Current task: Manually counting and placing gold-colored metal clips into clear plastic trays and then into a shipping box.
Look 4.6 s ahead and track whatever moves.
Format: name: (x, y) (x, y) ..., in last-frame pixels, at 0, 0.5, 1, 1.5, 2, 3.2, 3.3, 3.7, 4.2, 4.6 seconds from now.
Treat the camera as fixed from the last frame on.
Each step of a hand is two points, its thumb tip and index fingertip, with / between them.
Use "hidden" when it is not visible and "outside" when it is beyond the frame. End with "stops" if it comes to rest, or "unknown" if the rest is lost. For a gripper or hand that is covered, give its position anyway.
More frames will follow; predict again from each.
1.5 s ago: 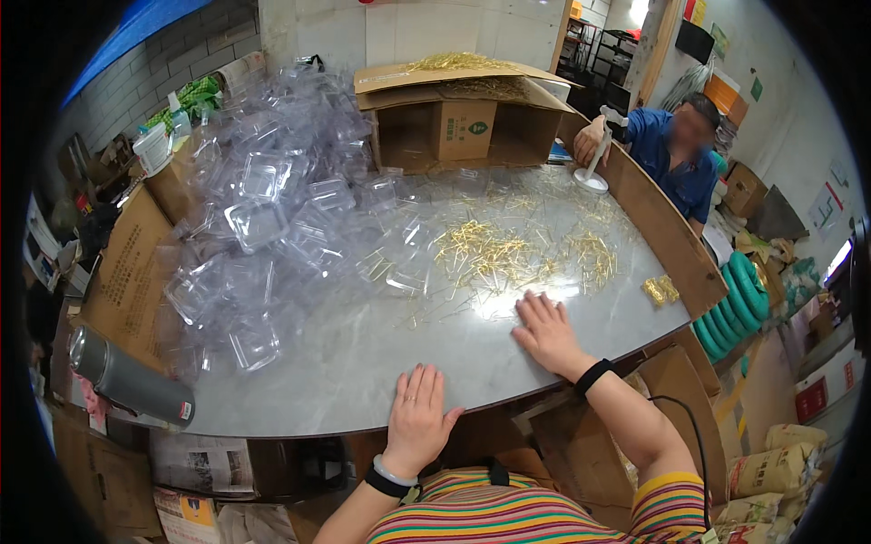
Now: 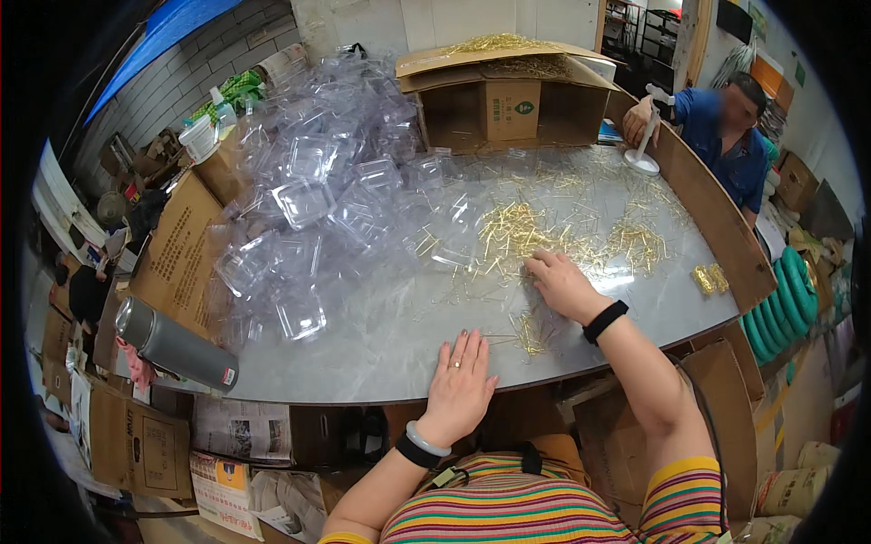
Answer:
small bunch of gold metal clips: (528, 332) (524, 329) (509, 342) (498, 337) (489, 352) (474, 354) (476, 354) (479, 359) stops
left hand: (493, 379)/(483, 342) (523, 384)/(494, 333) (469, 377)/(464, 332) (477, 375)/(472, 331) (479, 373)/(470, 328) (471, 372)/(468, 340) (470, 372)/(466, 340) (473, 371)/(474, 347) (478, 373)/(476, 350) (476, 373)/(473, 342)
right hand: (537, 281)/(527, 266) (516, 342)/(534, 304) (572, 329)/(598, 297) (502, 354)/(493, 332) (516, 357)/(509, 336) (484, 372)/(478, 328) (489, 370)/(480, 326) (501, 310)/(483, 297) (509, 279)/(496, 271) (513, 273)/(503, 260)

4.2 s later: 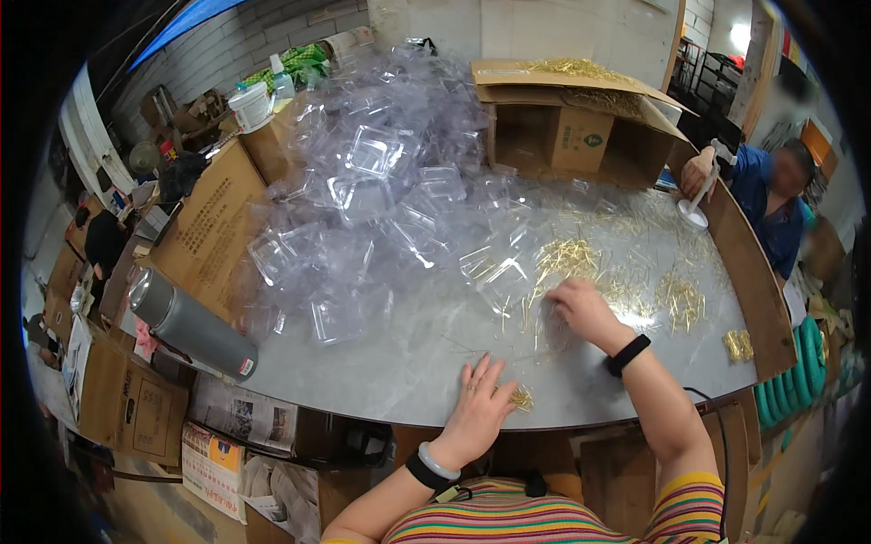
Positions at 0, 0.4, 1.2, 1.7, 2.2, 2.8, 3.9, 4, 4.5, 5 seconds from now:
left hand: (511, 407)/(514, 383) (508, 406)/(512, 376) stops
right hand: (556, 315)/(545, 305) (561, 310)/(552, 295) (516, 332)/(498, 322) (545, 336)/(536, 331) (526, 370)/(516, 359) (495, 336)/(491, 331) (543, 384)/(544, 363) (536, 384)/(531, 363) (541, 389)/(539, 371) (530, 411)/(523, 373)

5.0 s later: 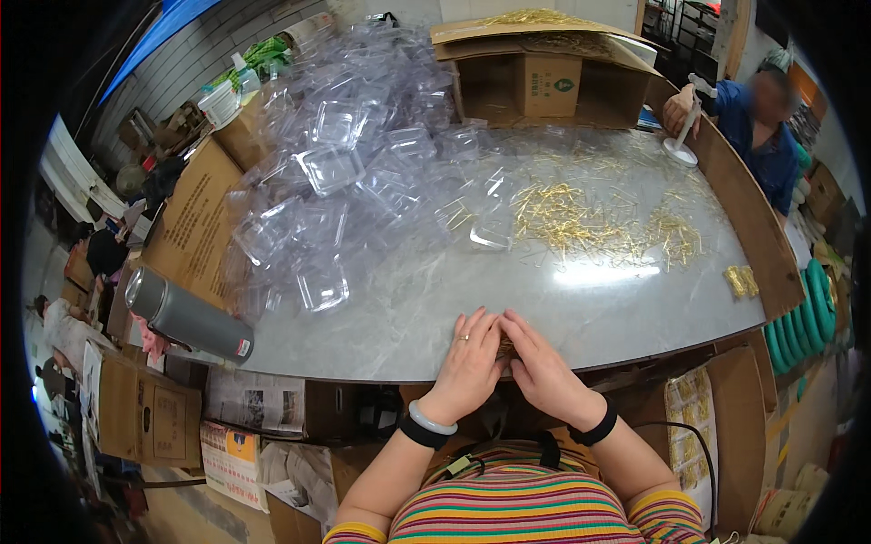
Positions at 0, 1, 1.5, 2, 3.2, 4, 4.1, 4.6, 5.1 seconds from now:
small bunch of gold metal clips: (505, 350) (506, 339) (507, 344) (483, 348) (508, 340) (516, 331) (517, 331) (517, 332) (509, 328)
clear plastic tray: (490, 231) (490, 231) (490, 231) (490, 231) (490, 231) (490, 231) (490, 231) (478, 223) (483, 324)
left hand: (504, 361)/(500, 317) (497, 359)/(497, 308) (494, 361)/(502, 315) (488, 362)/(483, 300) (484, 356)/(493, 319) (470, 312)/(456, 279) (477, 258)/(462, 261) (491, 234)/(478, 236) (499, 320)/(490, 312)
right hand: (524, 358)/(510, 318) (531, 347)/(512, 294) (515, 362)/(516, 325) (497, 359)/(490, 327) (510, 362)/(520, 313) (539, 346)/(529, 324) (538, 345)/(529, 323) stops

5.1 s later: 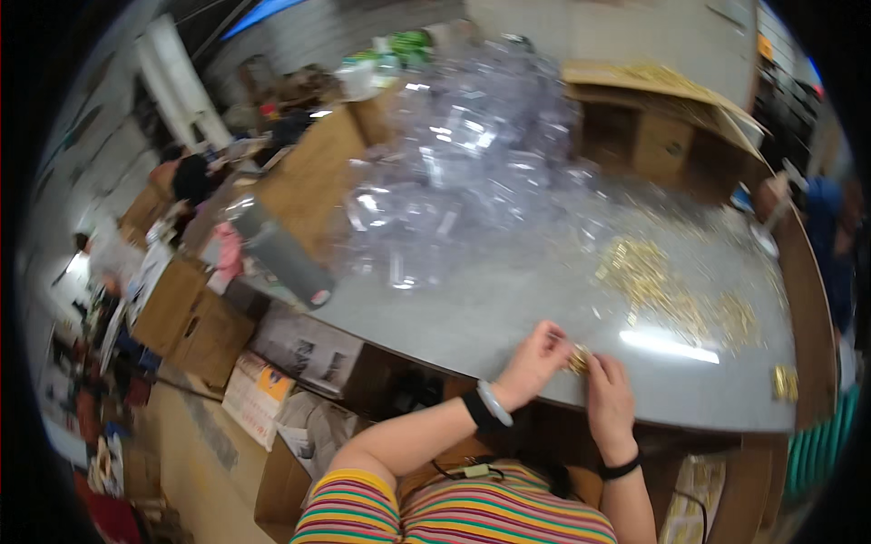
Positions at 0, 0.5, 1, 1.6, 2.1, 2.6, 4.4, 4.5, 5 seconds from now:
small bunch of gold metal clips: (577, 359) (591, 364) (588, 359) (521, 423) (546, 365) (564, 371) (559, 379) (563, 378) (534, 352)
clear plastic tray: (555, 348) (515, 354) (512, 438) (524, 424) (545, 367) (563, 374) (559, 376) (564, 375) (533, 349)
left hand: (570, 349)/(565, 340) (508, 337)/(501, 326) (507, 426)/(510, 411) (516, 435)/(531, 405) (544, 379)/(539, 326) (552, 395)/(557, 350) (549, 406)/(555, 366) (552, 406)/(560, 365) (528, 373)/(529, 329)
right hand: (593, 380)/(591, 358) (603, 375)/(601, 355) (600, 377)/(601, 356) (542, 446)/(535, 420) (563, 379)/(558, 361) (591, 383)/(594, 361) (606, 364)/(599, 334) (642, 321)/(633, 298) (631, 314)/(620, 296)

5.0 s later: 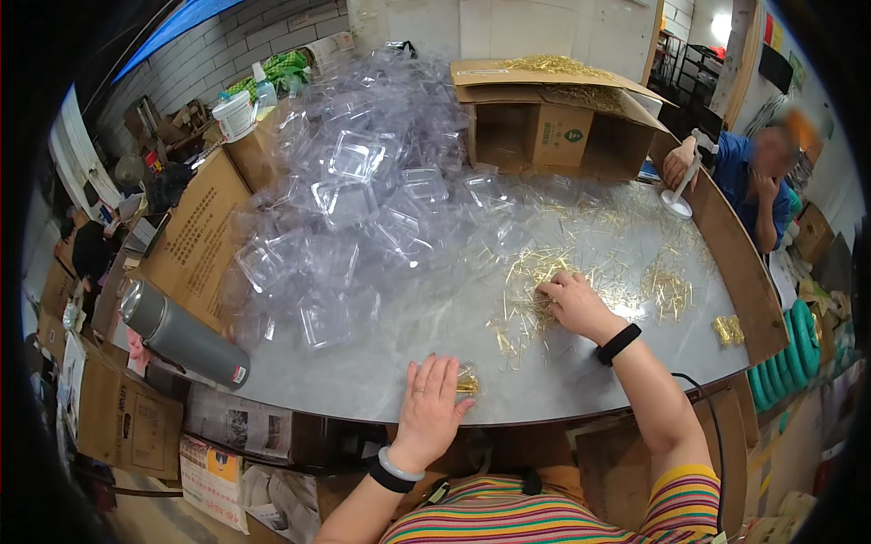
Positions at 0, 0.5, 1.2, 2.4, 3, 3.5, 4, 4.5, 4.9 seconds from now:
small bunch of gold metal clips: (465, 382) (418, 365) stops
clear plastic tray: (464, 381) (417, 362) stops
small bunch of gold metal clips: (524, 316) (514, 324) (507, 335) (511, 364) (518, 378) (513, 379) (517, 379) (514, 378) (502, 369)
left hand: (466, 402)/(453, 361) (479, 402)/(486, 372) (498, 390)/(495, 357) (502, 391)/(501, 359) (503, 397)/(509, 371) (502, 393)/(503, 355) (504, 392)/(503, 353) (510, 394)/(506, 357) (501, 384)/(477, 343)
right hand: (550, 311)/(534, 297) (548, 317)/(537, 304) (535, 325)/(519, 313) (554, 299)/(544, 285) (556, 361)/(553, 332) (512, 335)/(495, 322) (548, 337)/(537, 328) (575, 354)/(567, 341) (529, 350)/(523, 330)

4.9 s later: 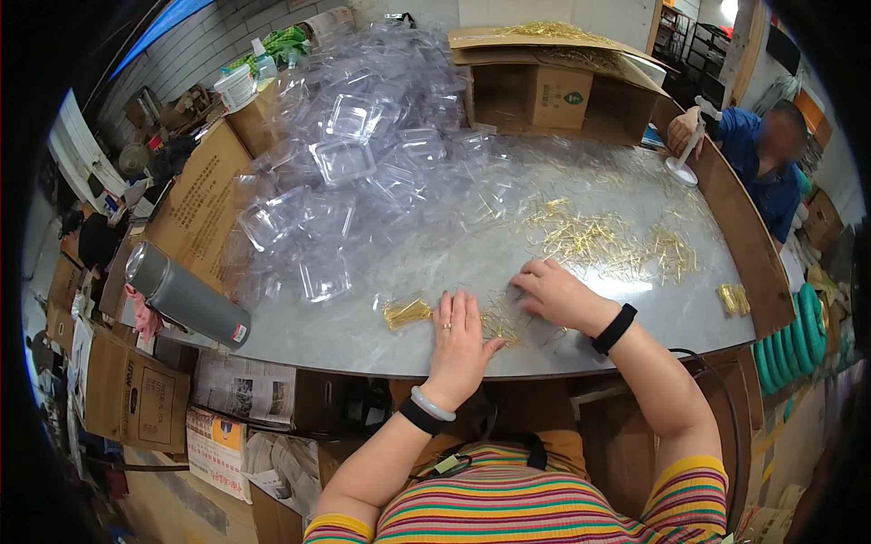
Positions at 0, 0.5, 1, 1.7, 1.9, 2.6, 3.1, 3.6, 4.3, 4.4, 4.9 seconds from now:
small bunch of gold metal clips: (498, 325) (508, 333) (510, 339) (503, 342) (511, 338) (498, 334) (497, 340) (509, 337) (497, 340) (496, 341) (480, 344)
left hand: (498, 341)/(472, 297) (511, 361)/(500, 304) (507, 362)/(503, 309) (501, 356)/(504, 312) (503, 355)/(505, 315) (496, 368)/(486, 304) (492, 356)/(493, 313) (500, 352)/(504, 313) (492, 360)/(494, 300) (494, 362)/(491, 297) (472, 368)/(472, 325)
right hand: (526, 306)/(519, 286) (559, 340)/(557, 306) (504, 369)/(531, 308) (505, 356)/(516, 306) (515, 355)/(519, 302) (505, 349)/(515, 302) (524, 354)/(515, 321) (519, 353)/(520, 306) (503, 359)/(508, 314) (502, 360)/(503, 322) (512, 358)/(498, 340)

